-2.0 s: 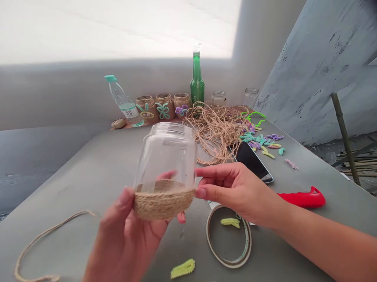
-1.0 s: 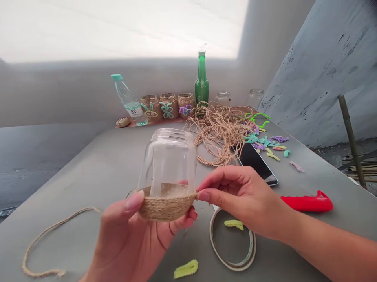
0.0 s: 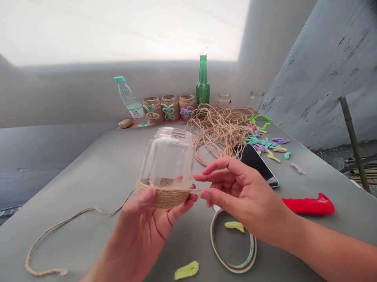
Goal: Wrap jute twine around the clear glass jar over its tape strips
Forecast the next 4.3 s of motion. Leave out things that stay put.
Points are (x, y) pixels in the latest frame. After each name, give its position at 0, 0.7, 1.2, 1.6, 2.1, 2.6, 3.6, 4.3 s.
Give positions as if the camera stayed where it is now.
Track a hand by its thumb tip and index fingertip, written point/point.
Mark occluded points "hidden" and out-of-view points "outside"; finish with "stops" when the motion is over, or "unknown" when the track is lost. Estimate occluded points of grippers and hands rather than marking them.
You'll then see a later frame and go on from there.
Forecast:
clear glass jar partly wrapped in twine: (167, 168) (184, 183) (176, 171) (170, 168) (179, 178) (166, 170) (182, 185) (165, 165)
long tangled jute twine: (199, 191) (202, 210) (200, 194) (201, 187) (203, 200) (198, 187) (201, 209) (200, 190)
left hand: (164, 181)/(180, 175) (160, 181)/(199, 188) (175, 189)/(180, 174) (155, 180)/(178, 174) (157, 179)/(191, 176) (167, 179)/(183, 179) (160, 181)/(188, 181) (158, 174)/(172, 172)
right hand: (200, 198)/(203, 174) (201, 223)/(196, 177) (200, 201)/(208, 165) (201, 191)/(202, 190) (200, 211)/(197, 165) (201, 192)/(201, 185) (198, 213)/(195, 177) (202, 198)/(205, 203)

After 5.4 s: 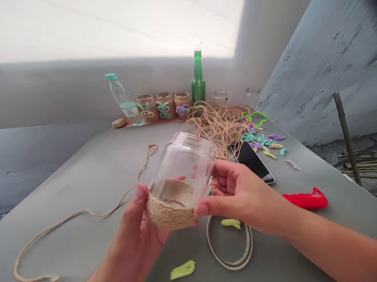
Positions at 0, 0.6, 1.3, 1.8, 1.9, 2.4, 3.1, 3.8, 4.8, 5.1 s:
clear glass jar partly wrapped in twine: (180, 181) (168, 174) (169, 179) (172, 183) (175, 178) (170, 178) (175, 185) (166, 172) (179, 181) (169, 187)
long tangled jute twine: (197, 208) (198, 192) (200, 192) (200, 201) (200, 195) (196, 194) (199, 203) (199, 189) (202, 191) (198, 197)
left hand: (150, 181)/(183, 178) (165, 184)/(177, 178) (146, 187)/(181, 185) (149, 178)/(193, 185) (150, 177)/(185, 181) (174, 192)/(178, 174) (164, 194)/(195, 185) (166, 184)/(184, 185) (164, 193)/(184, 186) (173, 200)/(185, 182)
right hand: (194, 214)/(193, 175) (196, 194)/(197, 161) (198, 197)/(204, 192) (198, 204)/(190, 172) (198, 200)/(191, 169) (195, 197)/(195, 169) (197, 208)/(189, 170) (201, 190)/(206, 194) (197, 199)/(194, 170) (198, 203)/(201, 176)

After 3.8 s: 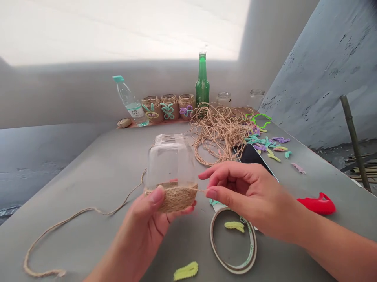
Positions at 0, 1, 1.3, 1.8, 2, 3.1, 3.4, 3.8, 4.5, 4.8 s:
clear glass jar partly wrapped in twine: (171, 173) (183, 182) (174, 188) (176, 193) (183, 180) (178, 188) (180, 183) (168, 179) (175, 176) (170, 174)
long tangled jute twine: (204, 190) (206, 193) (202, 199) (204, 201) (204, 193) (203, 205) (199, 203) (201, 193) (200, 195) (201, 191)
left hand: (171, 185)/(188, 186) (169, 194)/(189, 188) (178, 201)/(189, 184) unknown
right hand: (206, 192)/(211, 196) (201, 201)/(198, 172) (202, 205)/(205, 178) (201, 205)/(192, 180) (201, 201)/(197, 174) (198, 211)/(192, 178) (199, 209)/(201, 169) (200, 194)/(208, 193) (200, 201)/(198, 169) (202, 195)/(202, 194)

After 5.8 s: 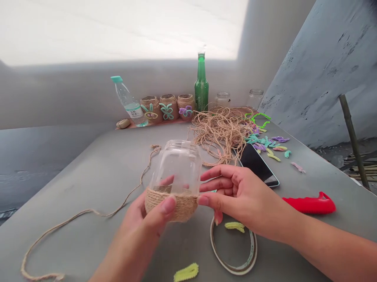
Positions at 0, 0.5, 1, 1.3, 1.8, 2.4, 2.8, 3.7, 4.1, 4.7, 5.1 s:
clear glass jar partly wrapped in twine: (175, 181) (172, 186) (178, 183) (170, 181) (179, 187) (170, 180) (172, 188) (175, 179) (169, 175) (182, 182) (172, 177)
long tangled jute twine: (199, 197) (200, 201) (198, 203) (200, 196) (200, 204) (200, 193) (200, 202) (200, 195) (200, 194) (199, 201) (196, 201)
right hand: (197, 206)/(198, 183) (199, 211)/(202, 180) (197, 210)/(199, 172) (201, 200)/(203, 186) (200, 215)/(196, 172) (201, 197)/(204, 195) (199, 214)/(197, 176) (200, 196)/(202, 168) (203, 196)/(204, 202) (197, 209)/(193, 180) (197, 209)/(198, 163)

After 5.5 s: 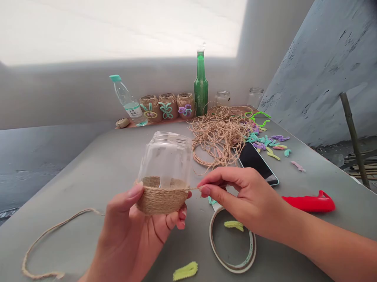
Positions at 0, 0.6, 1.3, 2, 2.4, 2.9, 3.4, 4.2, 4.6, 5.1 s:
clear glass jar partly wrapped in twine: (165, 173) (178, 180) (169, 180) (169, 179) (180, 185) (176, 179) (175, 182) (175, 181) (157, 169) (167, 185)
long tangled jute twine: (197, 188) (198, 198) (197, 198) (198, 199) (199, 206) (197, 197) (196, 202) (197, 198) (198, 186) (198, 193)
left hand: (155, 180)/(178, 181) (162, 180)/(185, 178) (153, 184)/(184, 189) (149, 183)/(181, 192) (157, 180)/(189, 187) (171, 185)/(191, 192) (159, 184)/(189, 190) (176, 190)/(186, 187) (146, 171)/(172, 175) (146, 180)/(191, 197)
right hand: (201, 191)/(199, 193) (194, 206)/(189, 187) (195, 202)/(191, 173) (196, 211)/(201, 206) (195, 210)/(191, 198) (196, 205)/(194, 188) (195, 208)/(201, 192) (194, 205)/(194, 178) (199, 192)/(201, 193) (198, 200)/(197, 179)

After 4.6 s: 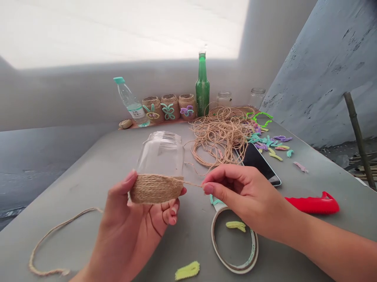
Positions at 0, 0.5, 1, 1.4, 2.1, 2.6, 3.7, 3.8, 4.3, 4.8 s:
clear glass jar partly wrapped in twine: (160, 168) (170, 184) (176, 180) (167, 178) (178, 180) (168, 175) (171, 179) (169, 177) (175, 187) (177, 190)
long tangled jute twine: (200, 186) (200, 193) (200, 193) (198, 190) (199, 195) (199, 191) (200, 190) (200, 189) (202, 196) (201, 201)
left hand: (149, 171)/(175, 175) (149, 179)/(194, 197) (168, 182)/(182, 179) (149, 181)/(175, 178) (175, 191)/(181, 176) (155, 177)/(183, 180) (161, 177)/(184, 180) (158, 177)/(183, 179) (156, 179)/(198, 191) (174, 198)/(191, 189)
right hand: (201, 192)/(203, 192) (200, 199)/(199, 179) (196, 197)/(197, 191) (198, 191)/(195, 189) (197, 194)/(197, 174) (200, 192)/(194, 176) (200, 192)/(198, 183) (200, 193)/(201, 191) (199, 202)/(203, 193) (200, 212)/(208, 203)

